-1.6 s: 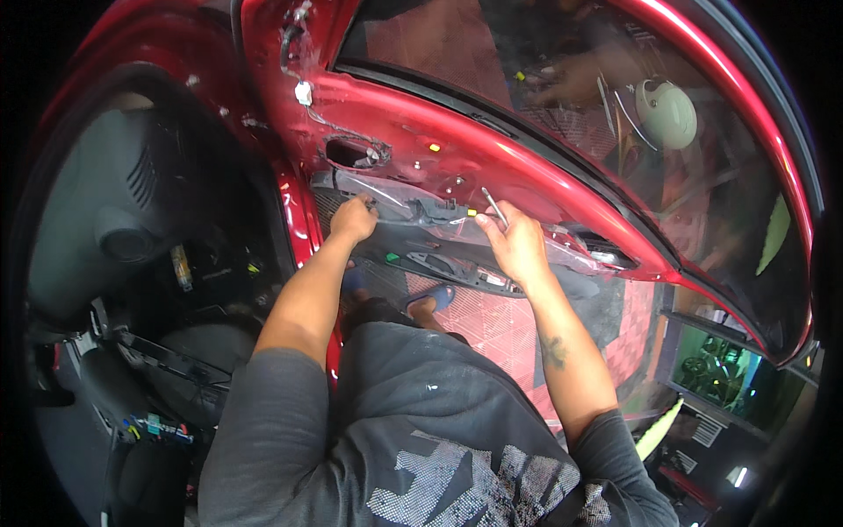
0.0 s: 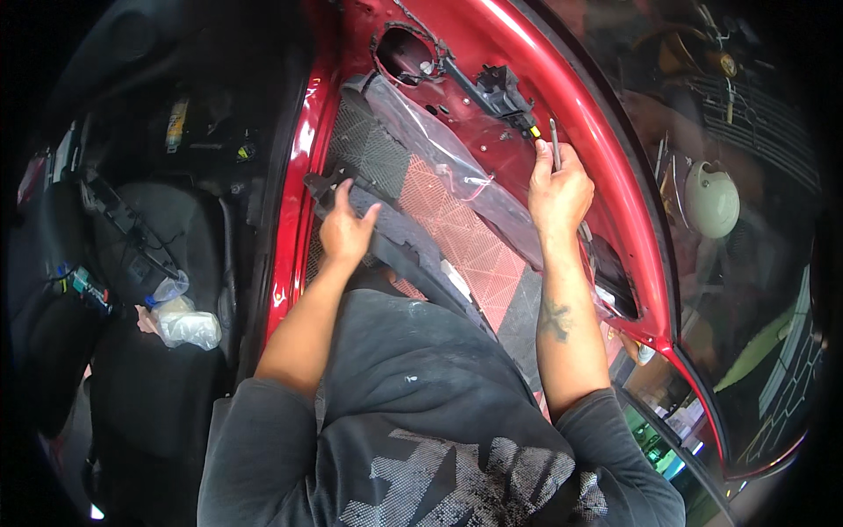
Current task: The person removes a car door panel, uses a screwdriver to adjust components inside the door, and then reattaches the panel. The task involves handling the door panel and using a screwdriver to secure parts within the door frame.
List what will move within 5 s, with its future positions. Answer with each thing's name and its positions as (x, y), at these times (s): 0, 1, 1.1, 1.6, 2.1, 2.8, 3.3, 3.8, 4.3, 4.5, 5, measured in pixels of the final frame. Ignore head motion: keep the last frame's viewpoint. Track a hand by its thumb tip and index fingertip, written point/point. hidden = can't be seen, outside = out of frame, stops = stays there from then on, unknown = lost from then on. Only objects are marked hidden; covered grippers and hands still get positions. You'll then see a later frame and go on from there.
black car door trim panel with felt pads: (408, 253) (433, 248) (433, 248) (433, 248) (399, 262) (395, 242) (375, 228) (372, 272) (429, 283) (447, 280) (427, 268)
yellow and black screwdriver: (557, 161) (535, 183) (536, 186) (504, 179) (476, 189) (467, 184) (493, 173) (497, 253) (491, 249) (496, 249) (481, 249)
inner door handle assembly with cables: (501, 95) (488, 117) (487, 117) (455, 159) (434, 169) (427, 176) (446, 166) (429, 251) (419, 258) (431, 254) (426, 252)
left hand: (379, 204)/(354, 190) (460, 101)/(463, 115) (458, 103)/(460, 116) (419, 155)/(413, 178) (399, 275)/(395, 288) (397, 282)/(392, 283) (398, 291)/(393, 294) (354, 346)/(332, 360) (415, 340)/(392, 360) (434, 333)/(411, 355) (426, 336)/(401, 355)
right hand: (541, 144)/(546, 150) (525, 164)/(531, 159) (525, 164)/(532, 160) (477, 195)/(489, 143) (462, 200)/(476, 158) (455, 201)/(470, 166) (469, 195)/(478, 168) (475, 276)/(479, 231) (472, 275)/(469, 231) (477, 275)/(476, 238) (475, 278)/(479, 255)

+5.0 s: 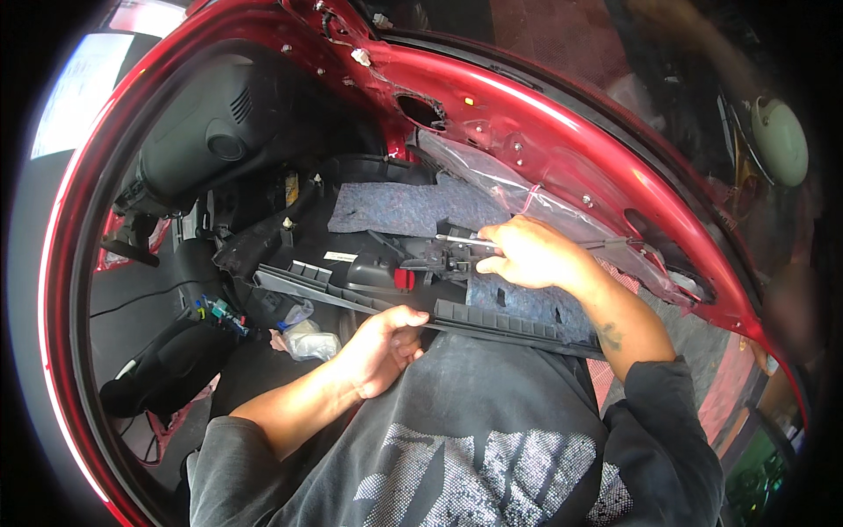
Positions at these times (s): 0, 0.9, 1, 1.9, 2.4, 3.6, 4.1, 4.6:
black car door trim panel with felt pads: (408, 257) (429, 250) (430, 251) (425, 238) (418, 249) (388, 264) (411, 257) (440, 267)
yellow and black screwdriver: (490, 245) (479, 227) (477, 235) (486, 258) (484, 269) (488, 265) (484, 255) (492, 263)
inner door handle assembly with cables: (439, 253) (436, 248) (433, 253) (439, 270) (443, 282) (445, 275) (441, 274) (445, 286)
left hand: (423, 312)/(403, 325) (443, 306)/(419, 319) (443, 306)/(419, 319) (477, 299)/(469, 310) (358, 383)/(371, 356) (351, 168)/(421, 166) (424, 204)/(418, 216) (439, 233)/(455, 233)
right hand: (485, 269)/(494, 252) (470, 259)/(474, 237) (467, 262)/(472, 241) (473, 290)/(479, 254) (468, 297)/(475, 264) (473, 295)/(478, 261) (474, 296)/(476, 259) (473, 304)/(475, 264)

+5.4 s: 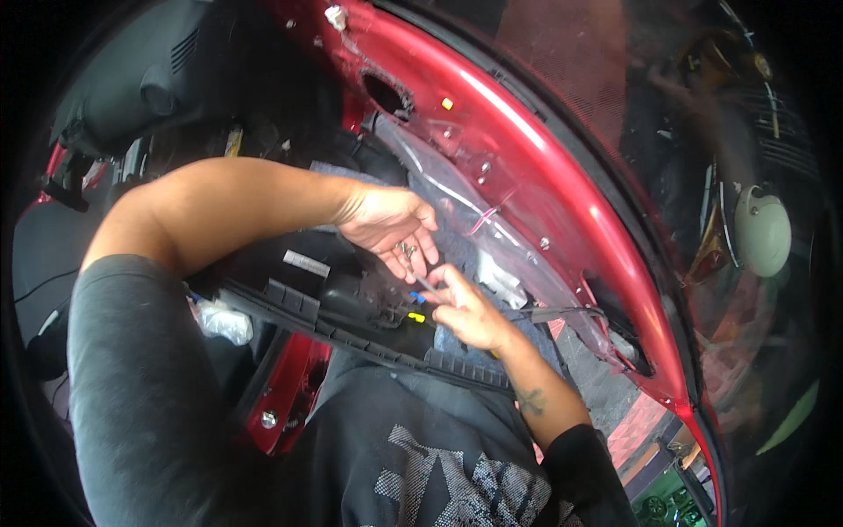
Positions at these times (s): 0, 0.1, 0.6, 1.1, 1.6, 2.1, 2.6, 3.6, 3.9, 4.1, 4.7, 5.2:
black car door trim panel with felt pads: (375, 283) (375, 283) (375, 283) (375, 283) (375, 283) (375, 283) (375, 283) (375, 283) (375, 283) (375, 283) (375, 283) (427, 300)
yellow and black screwdriver: (445, 296) (443, 302) (442, 308) (441, 314) (470, 290) (440, 297) (436, 293) (436, 294) (447, 299) (472, 318) (464, 332) (459, 333)
small metal screws: (407, 252) (416, 254) (415, 276) (419, 278) (415, 280) hidden hidden hidden (412, 283) (414, 285) hidden hidden
left hand: (438, 230)/(434, 266) (445, 231)/(442, 270) (444, 247)/(440, 285) (442, 254)/(440, 289) (437, 230)/(439, 291) (437, 230)/(452, 284) (438, 225)/(455, 278) (440, 229)/(455, 280) (439, 235)/(451, 282) (441, 243)/(445, 285) (434, 298)/(432, 298) (399, 342)/(399, 300)
right hand: (435, 310)/(429, 285) (437, 315)/(434, 296) (436, 318)/(439, 301) (439, 324)/(442, 304) (451, 287)/(455, 281) (415, 296)/(424, 281) (411, 288)/(420, 280) (411, 288)/(418, 276) (428, 292)/(432, 282) (463, 311)/(463, 296) (450, 323)/(449, 322) (449, 327)/(444, 323)

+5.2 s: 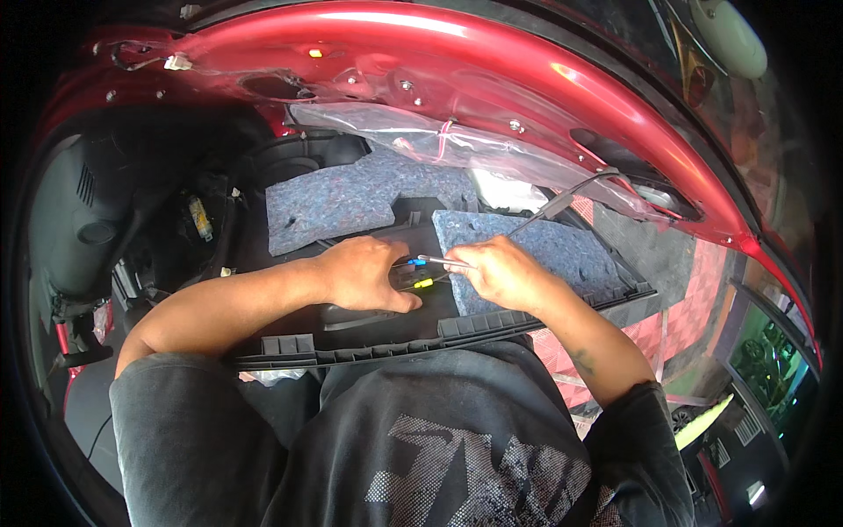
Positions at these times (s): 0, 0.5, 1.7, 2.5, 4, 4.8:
yellow and black screwdriver: (474, 266) (465, 263) (442, 257) (439, 260) (542, 271) (638, 216)
right hand: (460, 265)/(454, 264) (457, 264)/(455, 263) (417, 275)/(424, 265) (414, 272)/(423, 264) (532, 273)/(518, 250) (667, 275)/(664, 219)

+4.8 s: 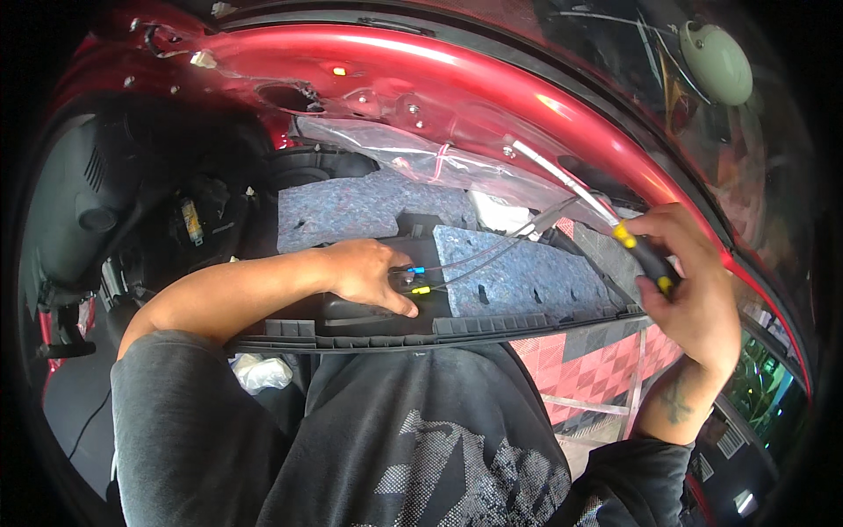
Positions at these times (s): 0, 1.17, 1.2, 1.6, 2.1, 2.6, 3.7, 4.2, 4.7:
yellow and black screwdriver: (615, 227) (486, 196) (482, 195) (456, 196) (442, 193) (426, 189) (431, 194) (437, 198) (438, 198)
right hand: (642, 276)/(637, 228) (502, 144)/(517, 118) (500, 145)/(515, 120) (463, 140)/(480, 115) (441, 139)/(457, 112) (427, 116)/(429, 111) (429, 128)/(440, 115) (436, 133)/(426, 111) (443, 133)/(446, 134)

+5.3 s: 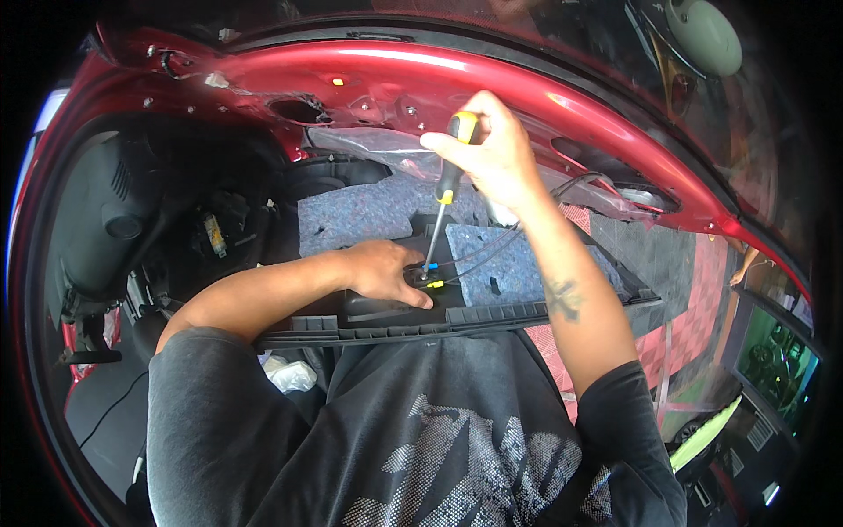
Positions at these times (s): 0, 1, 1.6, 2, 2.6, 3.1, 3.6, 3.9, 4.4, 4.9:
yellow and black screwdriver: (447, 192) (444, 198) (439, 197) (451, 198) (440, 198) (436, 199) (679, 296) (573, 329) (571, 307) (566, 310)
left hand: (426, 309)/(412, 260) (426, 307)/(413, 261) (426, 308)/(412, 260) (429, 309)/(409, 261) (428, 308)/(408, 262) (427, 307)/(415, 263) (423, 308)/(409, 262) (420, 307)/(407, 263) (360, 178)/(356, 185) (325, 175)/(322, 189)
right hand: (434, 137)/(452, 119) (434, 134)/(445, 131) (414, 134)/(430, 115) (433, 132)/(455, 135) (419, 148)/(449, 133) (418, 144)/(436, 133) (651, 316)/(658, 206) (521, 339)/(532, 294) (525, 343)/(539, 309) (508, 340)/(540, 309)

